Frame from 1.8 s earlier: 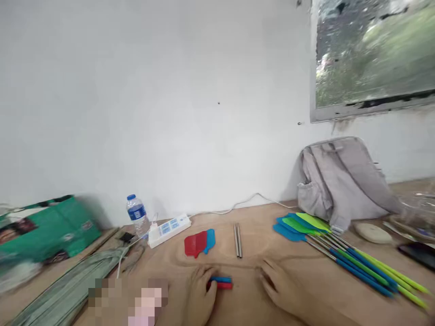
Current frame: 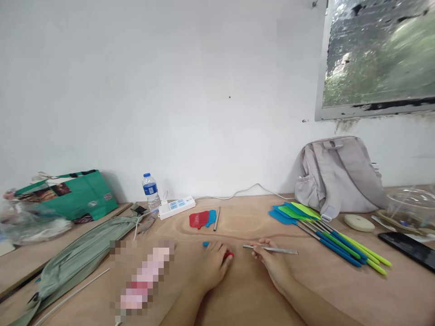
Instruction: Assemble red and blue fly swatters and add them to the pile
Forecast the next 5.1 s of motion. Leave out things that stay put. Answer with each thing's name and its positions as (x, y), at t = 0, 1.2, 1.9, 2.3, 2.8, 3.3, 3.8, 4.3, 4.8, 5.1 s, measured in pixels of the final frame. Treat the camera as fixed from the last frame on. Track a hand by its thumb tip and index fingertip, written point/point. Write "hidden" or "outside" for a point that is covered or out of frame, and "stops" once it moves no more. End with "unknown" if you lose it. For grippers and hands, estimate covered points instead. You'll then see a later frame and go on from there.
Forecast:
red swatter head: (199, 219) (199, 219) (199, 219) (199, 219) (201, 221) (194, 211) (188, 214) (206, 226) (211, 225) (211, 225)
red handle grip: (228, 255) (255, 285) (257, 278) (258, 275) (276, 261) (274, 258) (265, 258) (257, 258) (259, 257) (261, 257)
telescopic metal rod: (271, 249) (291, 281) (274, 259) (268, 250) (287, 237) (282, 226) (265, 232) (238, 248) (240, 245) (242, 246)
left hand: (231, 257)/(231, 258) (266, 290)/(266, 289) (220, 245)/(223, 232) (202, 226)/(196, 215) (201, 227)/(199, 222) (193, 221)/(192, 218) (194, 224)/(196, 222) (220, 233)/(216, 231) (223, 235)/(220, 231) (227, 238)/(222, 232)
right hand: (254, 245)/(262, 244) (262, 271)/(251, 261) unknown

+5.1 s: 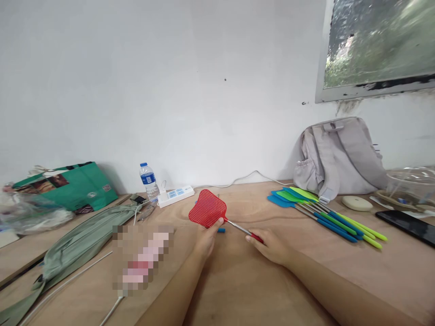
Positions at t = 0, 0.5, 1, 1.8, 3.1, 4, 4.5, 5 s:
red swatter head: (207, 208) (212, 210) (203, 210) (201, 210) (170, 208) (139, 206) (134, 209) (130, 213)
red handle grip: (258, 238) (259, 238) (255, 238) (263, 252) (254, 235) hidden hidden (261, 229)
telescopic metal rod: (239, 227) (241, 228) (240, 229) (237, 229) (221, 223) (205, 224) (200, 223) (204, 221)
left hand: (223, 220)/(219, 215) (227, 221)/(225, 220) (232, 223)/(231, 220) (229, 218)/(230, 223) (200, 211)/(205, 217) (183, 206)/(184, 221) (174, 206)/(176, 221) (176, 207)/(173, 221)
right hand: (249, 239)/(253, 247) (249, 237)/(252, 247) (247, 239)/(246, 240) (244, 231)/(246, 245) (247, 237)/(250, 240) (245, 239)/(249, 248) (251, 236)/(250, 243) (258, 231)/(253, 233)

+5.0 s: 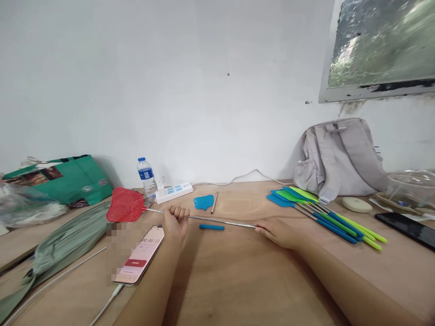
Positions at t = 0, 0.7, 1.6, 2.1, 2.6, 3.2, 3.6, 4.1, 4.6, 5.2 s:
red swatter head: (126, 206) (116, 210) (108, 217) (111, 214) (109, 214) (108, 213) (112, 221) (128, 210) (150, 205) (150, 210)
red handle grip: (260, 227) (273, 219) hidden hidden hidden hidden (312, 220) (322, 217) (352, 215) (364, 217)
telescopic metal rod: (203, 218) (207, 216) (212, 217) (220, 218) (220, 218) (221, 217) (219, 220) (235, 215) (257, 211) (263, 214)
left hand: (175, 203)/(171, 217) (170, 205)/(165, 218) (161, 206)/(157, 220) (159, 205)/(156, 219) (158, 206)/(153, 220) (157, 204)/(153, 219) (153, 210)/(153, 224) (162, 206)/(167, 212) (159, 208)/(168, 202) (152, 209)/(151, 200)
right hand: (257, 229)/(252, 232) (272, 222)/(267, 219) (286, 220)/(281, 219) (304, 225)/(298, 222) (312, 225)/(306, 222) (315, 223)/(311, 221) (304, 223)/(305, 221) (317, 219)/(321, 224) (337, 212)/(351, 221) (345, 218)/(360, 220)

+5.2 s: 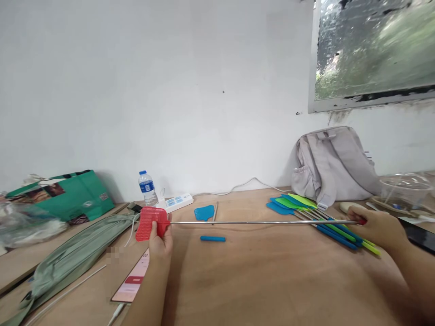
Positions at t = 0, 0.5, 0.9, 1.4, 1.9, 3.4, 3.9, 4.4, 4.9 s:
red swatter head: (152, 224) (150, 228) (168, 219) (186, 225) (186, 228) (208, 241) (208, 245) (204, 241) (228, 250)
red handle grip: (362, 221) (345, 222) (331, 222) (309, 227) (308, 230) (298, 235) (298, 241) (299, 239) (283, 250)
telescopic metal rod: (263, 223) (260, 223) (256, 221) (254, 226) (253, 228) (260, 237) (261, 242) (259, 238) (264, 250)
left hand: (154, 222)/(153, 213) (151, 227)/(152, 220) (167, 220)/(169, 213) (187, 225)/(192, 220) (190, 228)/(194, 219) (210, 247)/(212, 234) (214, 248)/(212, 237) (211, 242)/(209, 231) (239, 258)/(237, 246)

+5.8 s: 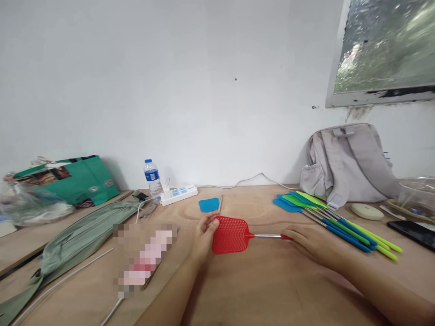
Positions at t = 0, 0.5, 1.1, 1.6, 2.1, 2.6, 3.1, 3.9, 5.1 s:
red swatter head: (230, 235) (290, 195) (302, 193) stops
red handle grip: (287, 237) (337, 215) (347, 220) (357, 225) stops
blue handle grip: (221, 230) (221, 230) (222, 231) (219, 233) (209, 223) (229, 227) stops
telescopic metal rod: (268, 235) (316, 207) (327, 207) stops
telescopic metal rod: (220, 205) (220, 205) (220, 205) (220, 205) (225, 209) (236, 210) (233, 216) (235, 193) (239, 190)
left hand: (218, 219)/(219, 213) (204, 226)/(210, 223) (206, 233)/(217, 229) (208, 236)/(216, 233) (210, 229)/(215, 224) (234, 240)/(232, 238) (231, 239)/(230, 237) (232, 239)/(230, 239) (232, 239)/(234, 235)
right hand: (293, 240)/(281, 237) (331, 213)/(330, 214) (341, 213)/(336, 209) (238, 229)/(228, 224) (226, 216)/(229, 216) (240, 209)/(239, 205) (235, 216)/(233, 215) (229, 194)/(228, 179) (234, 192)/(240, 193)

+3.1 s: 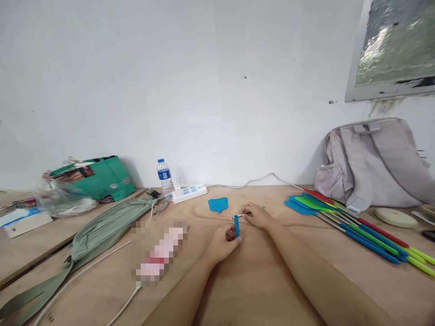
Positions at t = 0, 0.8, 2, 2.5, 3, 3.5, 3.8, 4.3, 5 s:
blue handle grip: (237, 226) (237, 227) (239, 226) (234, 227) (229, 228) (229, 229) (233, 230) (238, 231) (267, 220)
telescopic metal rod: (242, 216) (244, 193) (249, 190) (251, 197) (253, 208) (248, 217) (252, 214) (257, 210) (265, 203)
left hand: (240, 239)/(239, 237) (242, 239)/(239, 239) (242, 239)/(244, 235) (239, 234)/(239, 240) (237, 230)/(240, 232) (237, 233)/(237, 234) (241, 238)/(239, 235) (241, 239)/(240, 234) (223, 214)/(222, 207)
right hand: (244, 216)/(242, 214) (239, 193)/(238, 179) (244, 191)/(250, 193) (250, 190)/(253, 198) (259, 193)/(264, 199) (251, 204)/(254, 214) (246, 206)/(251, 217) (245, 208)/(250, 219) (255, 203)/(257, 207)

